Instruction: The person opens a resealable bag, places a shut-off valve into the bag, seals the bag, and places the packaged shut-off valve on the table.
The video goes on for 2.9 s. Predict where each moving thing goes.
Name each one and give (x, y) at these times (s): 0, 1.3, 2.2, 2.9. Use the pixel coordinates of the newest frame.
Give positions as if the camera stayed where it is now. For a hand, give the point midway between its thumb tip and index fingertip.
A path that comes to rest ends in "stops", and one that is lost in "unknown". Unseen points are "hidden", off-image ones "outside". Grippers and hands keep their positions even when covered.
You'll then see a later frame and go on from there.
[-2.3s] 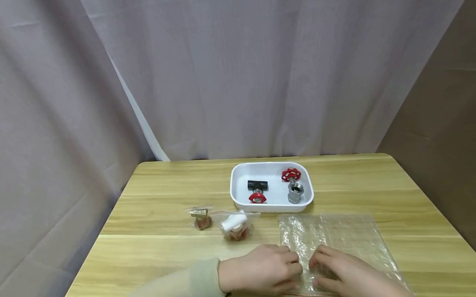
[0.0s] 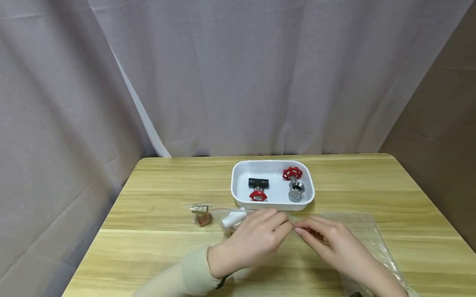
clear resealable plastic bag: (295, 238) (293, 226) (276, 219) (277, 220)
left hand: (294, 225) (289, 252) (279, 234) (274, 233)
right hand: (302, 229) (309, 197) (294, 201) (277, 173)

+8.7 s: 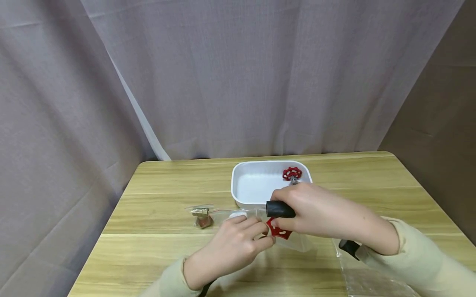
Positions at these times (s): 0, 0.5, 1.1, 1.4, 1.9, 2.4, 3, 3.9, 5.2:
clear resealable plastic bag: (290, 237) (291, 246) (296, 257) (296, 259) (292, 269) (292, 263) (281, 250) (283, 234) (280, 231)
black shut-off valve with red handwheel: (280, 217) (281, 226) (283, 229) (285, 234) (291, 248) (291, 246) (284, 250) (282, 240) (280, 233)
left hand: (276, 238) (281, 239) (279, 239) (282, 243) (288, 250) (290, 252) (279, 232) (286, 230) (273, 232)
right hand: (286, 217) (287, 224) (284, 227) (286, 231) (293, 247) (292, 248) (291, 251) (293, 242) (307, 237)

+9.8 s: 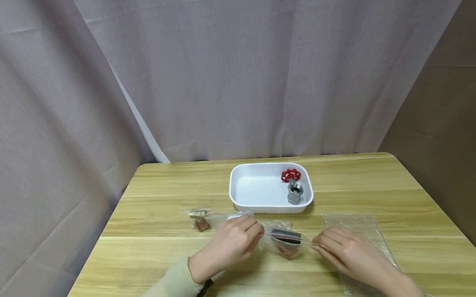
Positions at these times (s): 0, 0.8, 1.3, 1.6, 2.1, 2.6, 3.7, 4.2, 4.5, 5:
clear resealable plastic bag: (286, 239) (286, 238) (287, 238) (286, 238) (287, 238) (285, 237) (277, 234) stops
black shut-off valve with red handwheel: (286, 242) (286, 241) (287, 240) (287, 241) (287, 241) (287, 240) (278, 240) stops
left hand: (269, 232) (269, 231) (270, 231) (271, 231) (273, 233) (273, 231) (279, 231) (277, 230) (277, 232) (276, 235)
right hand: (321, 245) (322, 245) (320, 245) (319, 245) (320, 247) (306, 241) (283, 236) (282, 236) (282, 239) (283, 241)

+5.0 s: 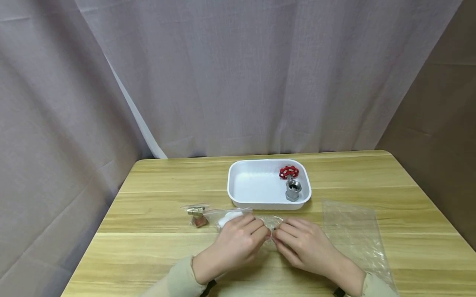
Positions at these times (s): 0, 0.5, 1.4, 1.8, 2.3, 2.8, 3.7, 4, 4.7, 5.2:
clear resealable plastic bag: (274, 233) (274, 232) (278, 233) (278, 233) (280, 233) (281, 234) (282, 233) stops
black shut-off valve with red handwheel: (274, 236) (274, 235) (278, 238) (279, 238) (281, 238) (283, 238) (284, 237) stops
left hand: (274, 232) (274, 231) (274, 228) (274, 228) (273, 227) (271, 227) (268, 224) stops
right hand: (281, 238) (282, 237) (290, 238) (292, 238) (295, 239) (300, 240) (305, 240) (307, 240) (316, 240) (321, 242)

